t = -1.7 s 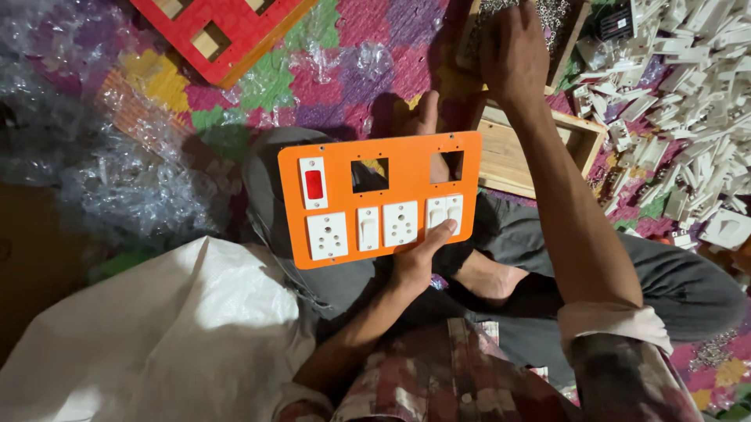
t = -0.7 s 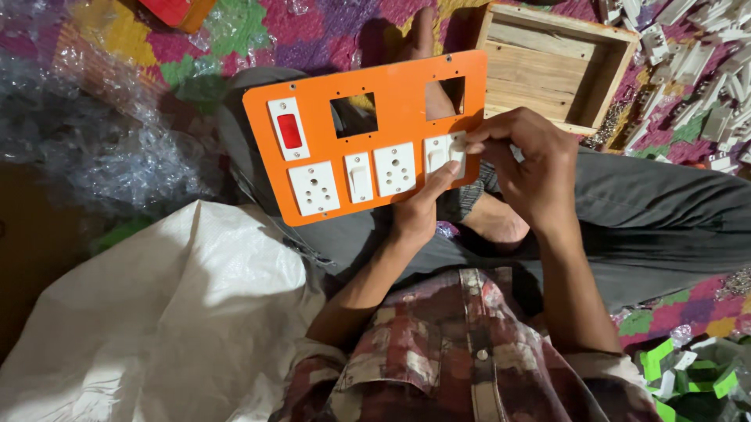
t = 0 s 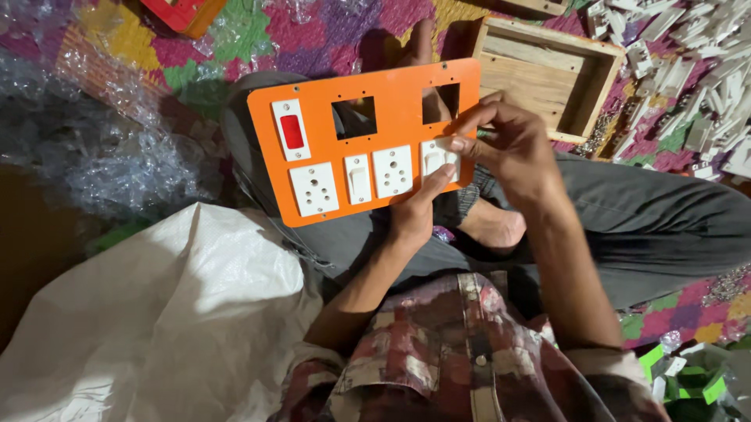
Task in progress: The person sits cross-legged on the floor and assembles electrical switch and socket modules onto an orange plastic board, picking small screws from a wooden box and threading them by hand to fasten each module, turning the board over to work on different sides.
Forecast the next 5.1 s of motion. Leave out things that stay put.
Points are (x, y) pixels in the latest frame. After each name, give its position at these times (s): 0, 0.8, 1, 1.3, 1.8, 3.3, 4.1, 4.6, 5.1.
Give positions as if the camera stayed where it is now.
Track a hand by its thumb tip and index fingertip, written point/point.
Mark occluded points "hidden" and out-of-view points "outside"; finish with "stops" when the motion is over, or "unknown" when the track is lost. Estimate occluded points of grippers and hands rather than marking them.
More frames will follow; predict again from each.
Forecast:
orange plastic switchboard with white switches and sockets: (367, 141) (363, 142) (367, 142) (363, 142) (365, 144) (361, 138) (370, 145) (377, 147) (382, 152)
left hand: (445, 176)/(439, 159) (438, 175)/(433, 158) (436, 179)/(445, 169) (439, 178)/(432, 162) (440, 181)/(431, 164) (435, 172)/(437, 150) (445, 178)/(442, 163) (450, 177)/(452, 165) (454, 180)/(456, 170)
right hand: (451, 142)/(458, 131) (453, 146)/(479, 133) (455, 148)/(482, 138) (452, 145)/(481, 138) (455, 150)/(487, 137) (459, 142)/(467, 127) (517, 102)/(523, 101) outside outside

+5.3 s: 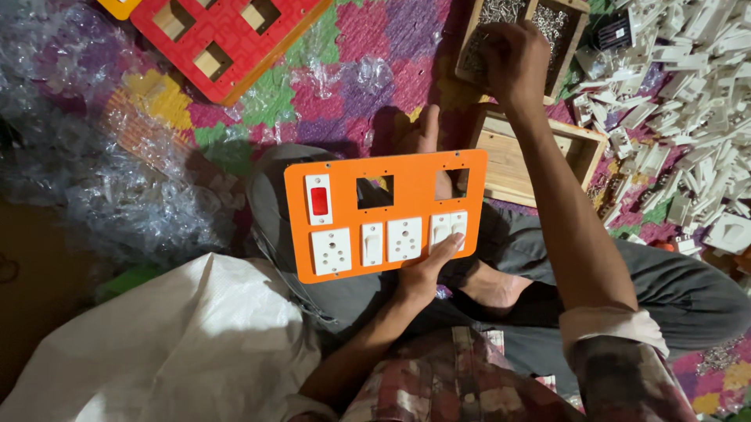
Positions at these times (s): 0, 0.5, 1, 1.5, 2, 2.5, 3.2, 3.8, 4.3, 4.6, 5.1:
orange plastic switchboard with white switches and sockets: (386, 215) (383, 212) (382, 213) (381, 208) (378, 204) (378, 202) (380, 202) (375, 206) (369, 206) stops
left hand: (451, 247)/(457, 236) (451, 245)/(455, 233) (450, 245)/(452, 231) (451, 241)/(451, 228) (449, 241)/(449, 227) (448, 240)/(447, 222) (450, 239)/(451, 223) (446, 239)/(444, 222) (441, 238)/(431, 218) stops
right hand: (483, 38)/(481, 21) (498, 40)/(503, 18) (486, 45)/(487, 31) (511, 67)/(512, 66) (481, 226)/(483, 216) (473, 231)/(477, 223) (471, 226)/(473, 220) (458, 218)/(460, 198) (453, 221)/(454, 204) stops

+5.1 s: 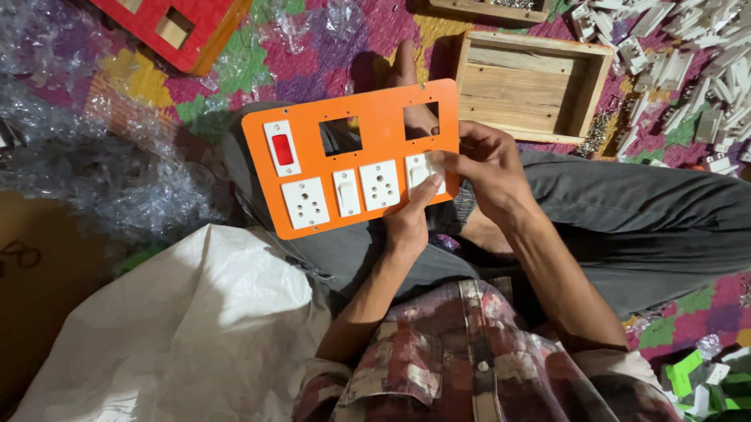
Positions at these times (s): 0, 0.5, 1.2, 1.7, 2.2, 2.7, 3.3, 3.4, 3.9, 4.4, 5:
orange plastic switchboard with white switches and sockets: (353, 157) (352, 158) (353, 157) (364, 148) (399, 155) (462, 194) (477, 233) (437, 197) (436, 194) (442, 191) (446, 188)
left hand: (436, 185)/(422, 167) (432, 185)/(418, 165) (431, 186)/(419, 167) (470, 262)/(464, 238) (417, 220)/(472, 164) (470, 257)/(539, 202) (469, 283)/(482, 183) (408, 213)/(441, 172) (412, 193)/(431, 171) (415, 182)/(436, 163) (419, 167)/(444, 150)
right hand: (439, 160)/(438, 143) (439, 163)/(437, 141) (436, 159)/(437, 142) (465, 134)/(441, 125) (488, 141)/(461, 131) (547, 166)/(521, 151) (582, 157)/(532, 165) (567, 106)/(539, 111) outside unknown

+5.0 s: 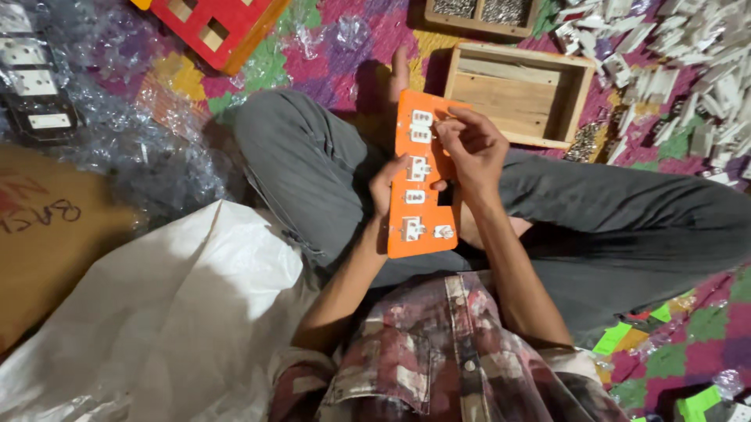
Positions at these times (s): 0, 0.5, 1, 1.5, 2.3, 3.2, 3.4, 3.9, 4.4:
left hand: (404, 155)/(429, 141) (409, 154)/(429, 137) (412, 151)/(430, 137) (411, 155)/(433, 142) (400, 164)/(429, 147) (396, 169)/(425, 146) stops

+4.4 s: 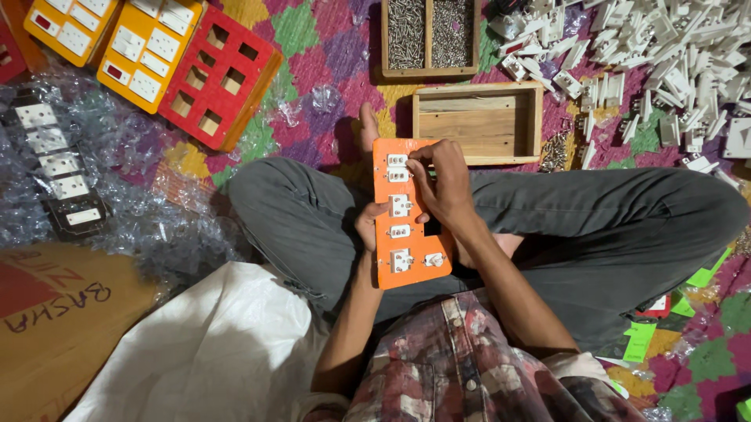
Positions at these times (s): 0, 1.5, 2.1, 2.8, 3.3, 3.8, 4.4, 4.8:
left hand: (384, 203)/(406, 180) (377, 210)/(406, 184) (376, 213)/(410, 186) (379, 214)/(410, 194) (379, 215)/(412, 195) (381, 214)/(416, 195) (384, 214)/(415, 193) (393, 216)/(410, 180)
right hand: (409, 164)/(417, 158) (405, 181)/(409, 151) (403, 186)/(410, 166) (407, 187)/(406, 165) (409, 185)/(409, 164) (409, 184)/(407, 165) (411, 181)/(418, 165) (420, 171)/(423, 150)

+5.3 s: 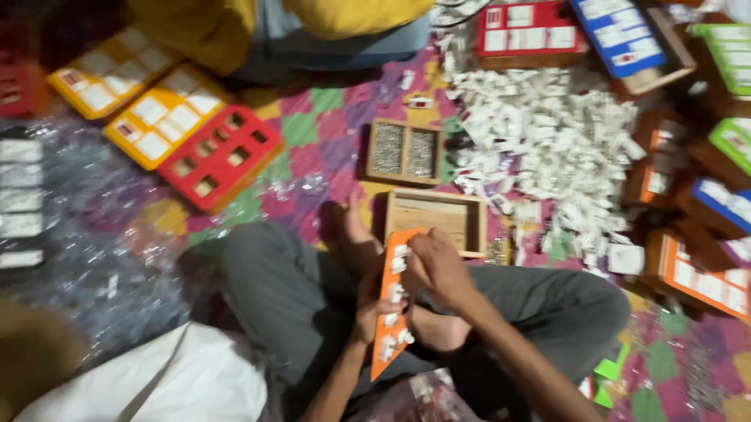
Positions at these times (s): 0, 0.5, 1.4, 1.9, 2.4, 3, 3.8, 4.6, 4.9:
orange plastic switchboard with white switches and sockets: (397, 299) (400, 301) (417, 302) (415, 302) (418, 308) (438, 306) (372, 292) (446, 323) (478, 344)
left hand: (390, 305)/(398, 268) (402, 317)/(395, 257) (432, 335)/(416, 266) (425, 335)/(416, 265) (429, 339)/(421, 271) (447, 338)/(434, 280) (370, 315)/(378, 255) (464, 359)/(447, 293) (507, 390)/(486, 309)
right hand: (413, 259)/(419, 258) (417, 250)/(418, 272) (443, 263)/(427, 271) (435, 280)/(437, 262) (440, 286)/(442, 271) (477, 272)/(465, 269) (414, 252)/(417, 253) (463, 288)/(460, 282) (511, 300)/(491, 298)

